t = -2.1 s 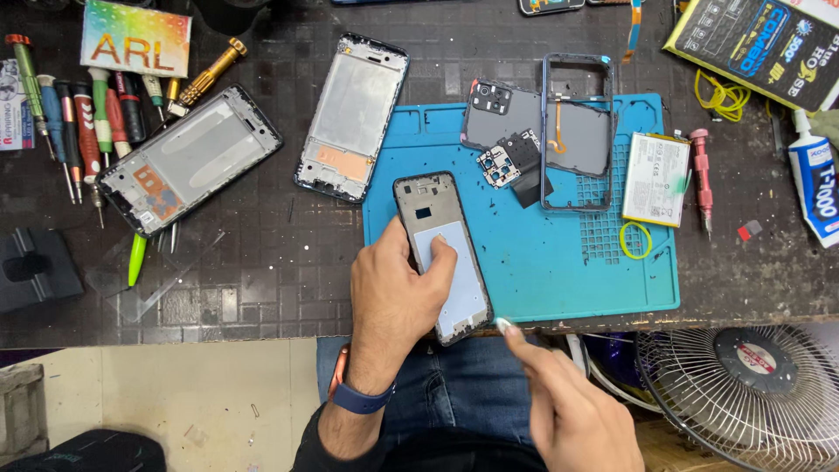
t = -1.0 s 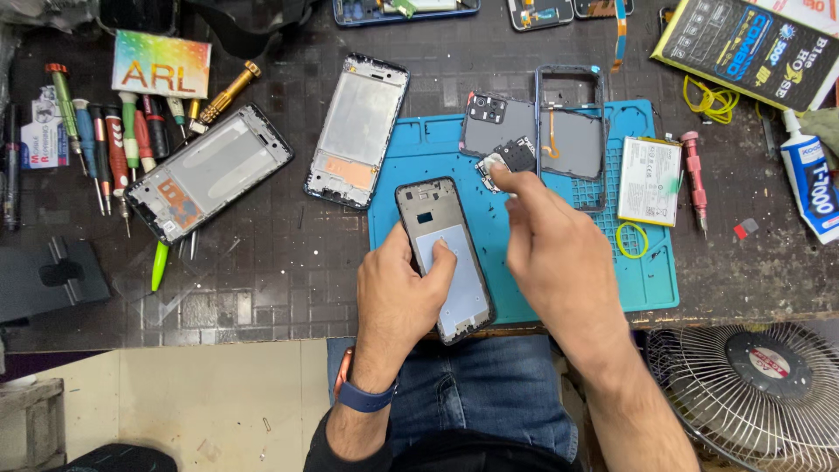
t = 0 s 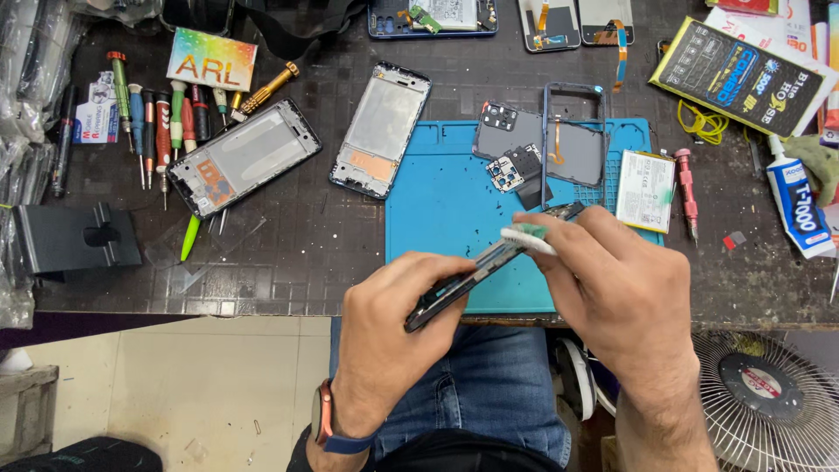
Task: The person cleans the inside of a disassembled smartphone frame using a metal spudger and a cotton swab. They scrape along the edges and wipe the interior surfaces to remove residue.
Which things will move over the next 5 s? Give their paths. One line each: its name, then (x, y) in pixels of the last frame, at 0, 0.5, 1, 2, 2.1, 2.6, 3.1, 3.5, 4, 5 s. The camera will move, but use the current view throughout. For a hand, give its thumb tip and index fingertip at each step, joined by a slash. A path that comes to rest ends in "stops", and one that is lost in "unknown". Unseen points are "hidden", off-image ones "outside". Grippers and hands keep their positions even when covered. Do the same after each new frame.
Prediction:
grey phone frame with pale blue panel: (488, 265) (440, 232) (461, 268) stops
orange and white toothbrush: (570, 260) (548, 295) (529, 371) (541, 333) (541, 330) (540, 381) (542, 385) (524, 269) (534, 301) (548, 309)
left hand: (466, 288)/(465, 256) (427, 267)/(414, 275) (460, 274)/(453, 313) (460, 278)/(457, 317) (461, 276)/(457, 317) (462, 274)/(454, 318) (458, 279)/(453, 323) (459, 275)/(448, 316) stops
right hand: (538, 250)/(531, 212) (539, 306)/(544, 255) (519, 379)/(505, 320) (514, 341)/(496, 273) (515, 345)/(497, 275) (530, 383)/(510, 314) (534, 390)/(510, 329) (500, 264)/(487, 217) (501, 289)/(488, 233) (510, 306)/(490, 242)

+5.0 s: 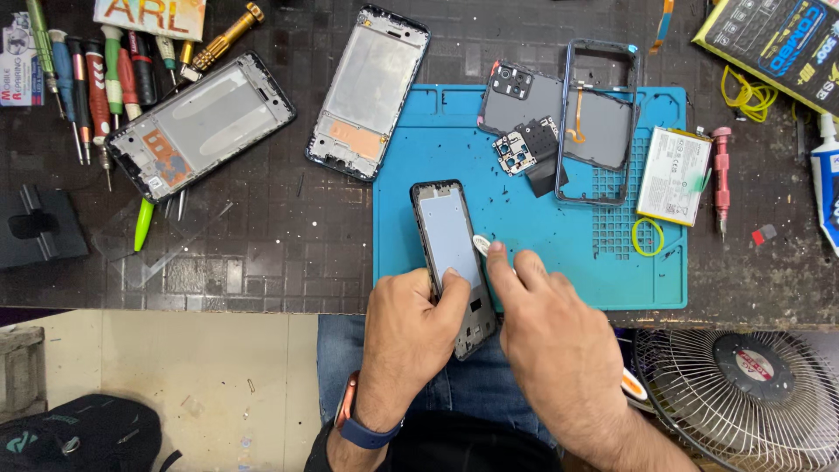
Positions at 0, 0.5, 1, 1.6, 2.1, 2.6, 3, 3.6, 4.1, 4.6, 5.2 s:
grey phone frame with pale blue panel: (454, 266) (455, 267) (451, 266) (448, 255) (440, 307) (415, 283) (429, 267) (435, 273) (446, 252) (465, 255) (444, 253)
orange and white toothbrush: (553, 315) (548, 385) (554, 379) (525, 318) (563, 327) (564, 339) (517, 375) (496, 388) (478, 425) (501, 407) (490, 424)
left hand: (457, 269)/(443, 317) (456, 270)/(446, 317) (454, 269)/(450, 314) (449, 265)/(443, 297) (483, 347)/(475, 314) (441, 298)/(486, 249) (431, 274)/(499, 254) (443, 307)/(513, 260) (329, 258)/(505, 243) (359, 268)/(528, 275) (324, 244)/(496, 275)
right hand: (510, 308)/(491, 234) (535, 396)/(514, 320) (550, 381)/(519, 326) (510, 324)/(499, 275) (532, 320)/(522, 312) (557, 337)/(596, 306) (503, 379)/(491, 371) (499, 401)/(483, 382) (474, 412)/(474, 396) (498, 401)/(492, 379) (490, 425)/(484, 405)

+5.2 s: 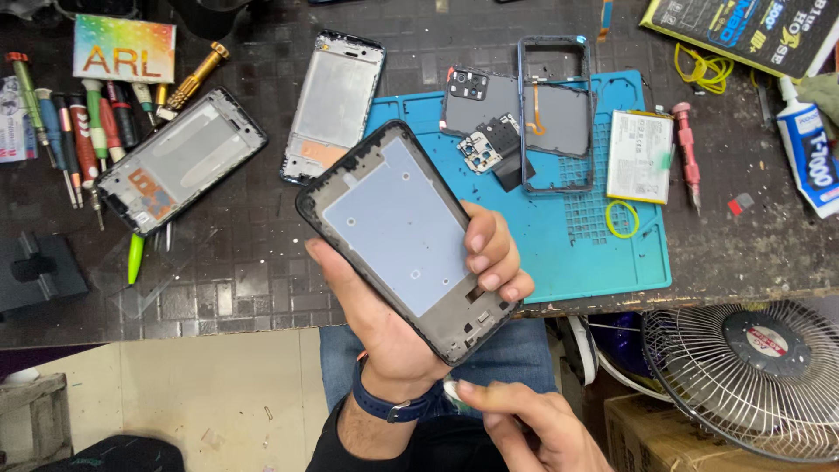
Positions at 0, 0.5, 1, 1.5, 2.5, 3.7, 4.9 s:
grey phone frame with pale blue panel: (409, 240) (416, 251) (400, 259) (397, 262) (394, 279) (372, 262) (370, 270)
orange and white toothbrush: (482, 412) (540, 408) (532, 387) (604, 381) (548, 355) (796, 213) (791, 171)
left hand: (298, 241)/(459, 257) (306, 248)/(467, 268) (287, 287)/(457, 270) (280, 289)/(452, 277) (278, 299)/(433, 239) (388, 288)/(383, 204) (440, 297)/(382, 219)
right hand: (485, 413)/(474, 392) (488, 382)/(516, 355) (473, 369)/(484, 370) (577, 391)/(563, 392) (541, 350)/(554, 346) (774, 197)/(768, 168) outside

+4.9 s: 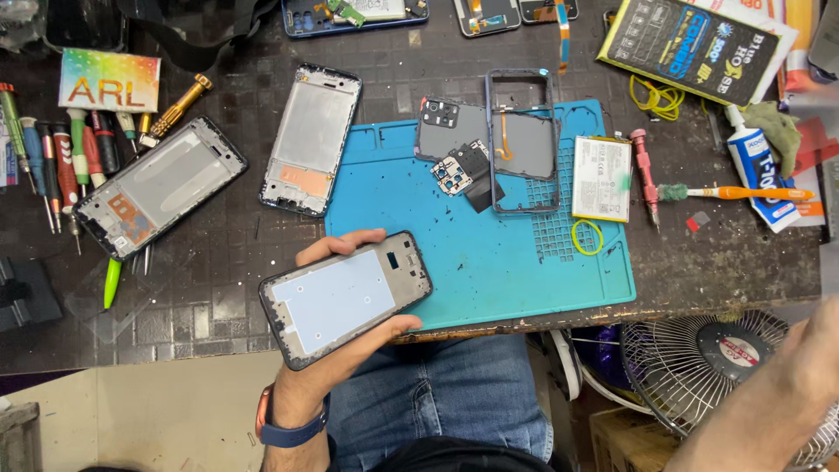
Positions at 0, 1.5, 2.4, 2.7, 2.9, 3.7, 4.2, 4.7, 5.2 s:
flat metal spudger (tweezers): (827, 199) (512, 289) (512, 309) (512, 300) (514, 299) (499, 283) (496, 262) (488, 261) (479, 247)
left hand: (415, 320)/(356, 248) (424, 304)/(370, 258) (423, 306)/(367, 251) (423, 308)/(370, 249) stops
right hand: outside/(838, 271) (467, 283)/(470, 276) (462, 291)/(466, 284) (461, 287)/(465, 280) (463, 286)/(467, 281) (455, 276)/(458, 270) (453, 269)/(455, 262) (449, 265)/(450, 258) (443, 248)/(441, 241)

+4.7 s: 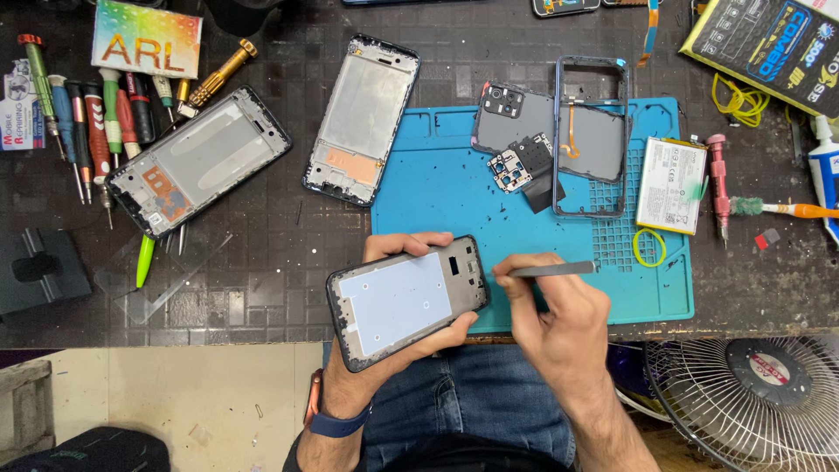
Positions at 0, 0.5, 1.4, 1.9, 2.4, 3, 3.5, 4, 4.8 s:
flat metal spudger (tweezers): (543, 270) (536, 255) (468, 213) (441, 220) (442, 217) (450, 215) (514, 234) (446, 224) (447, 224)
right hand: (504, 272)/(506, 265) (499, 253)/(499, 246) (476, 242)/(483, 223) (469, 247)/(474, 234) (469, 243)/(479, 234) (475, 246)/(484, 235) (525, 273)/(534, 260) (470, 244)/(475, 220) (470, 238)/(472, 222)

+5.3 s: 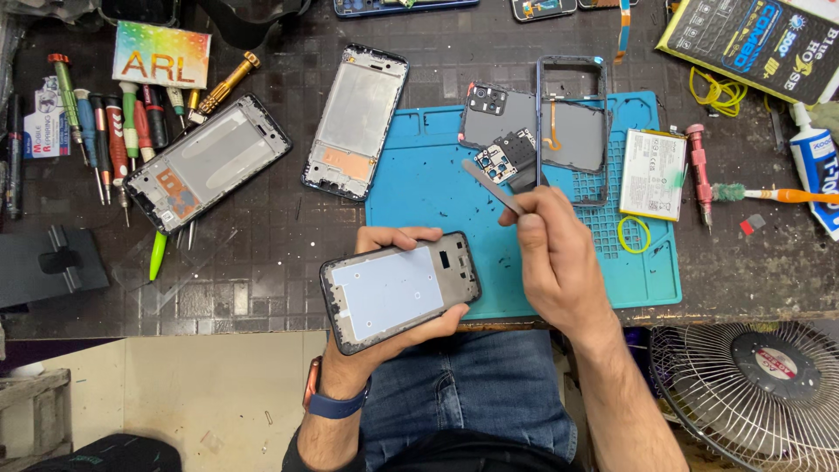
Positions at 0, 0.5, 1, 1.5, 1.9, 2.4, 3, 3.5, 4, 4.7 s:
grey phone frame with pale blue panel: (401, 291) (405, 294) (406, 296) (407, 299) (406, 297) (406, 299) (410, 312) (409, 309) (406, 313) (405, 303)
flat metal spudger (tweezers): (497, 191) (560, 297) (520, 312) (511, 312) (516, 312) (548, 320) (463, 259) (485, 261) (449, 252) (657, 275)
left hand: (463, 313)/(413, 246) (466, 317)/(422, 250) (469, 316)/(425, 249) (470, 319)/(424, 251) (467, 320)/(422, 252) (470, 321)/(422, 253) (475, 323)/(420, 264) (474, 323)/(421, 262) (476, 326)/(420, 262) (464, 331)/(414, 238)
right hand: (519, 214)/(511, 212) (516, 271)/(520, 265) (489, 281)/(503, 285) (485, 278)/(498, 285) (486, 276)/(502, 287) (515, 278)/(528, 276) (476, 258)/(485, 246) (476, 255)/(483, 245) (468, 257)/(483, 257) (626, 256)/(612, 283)

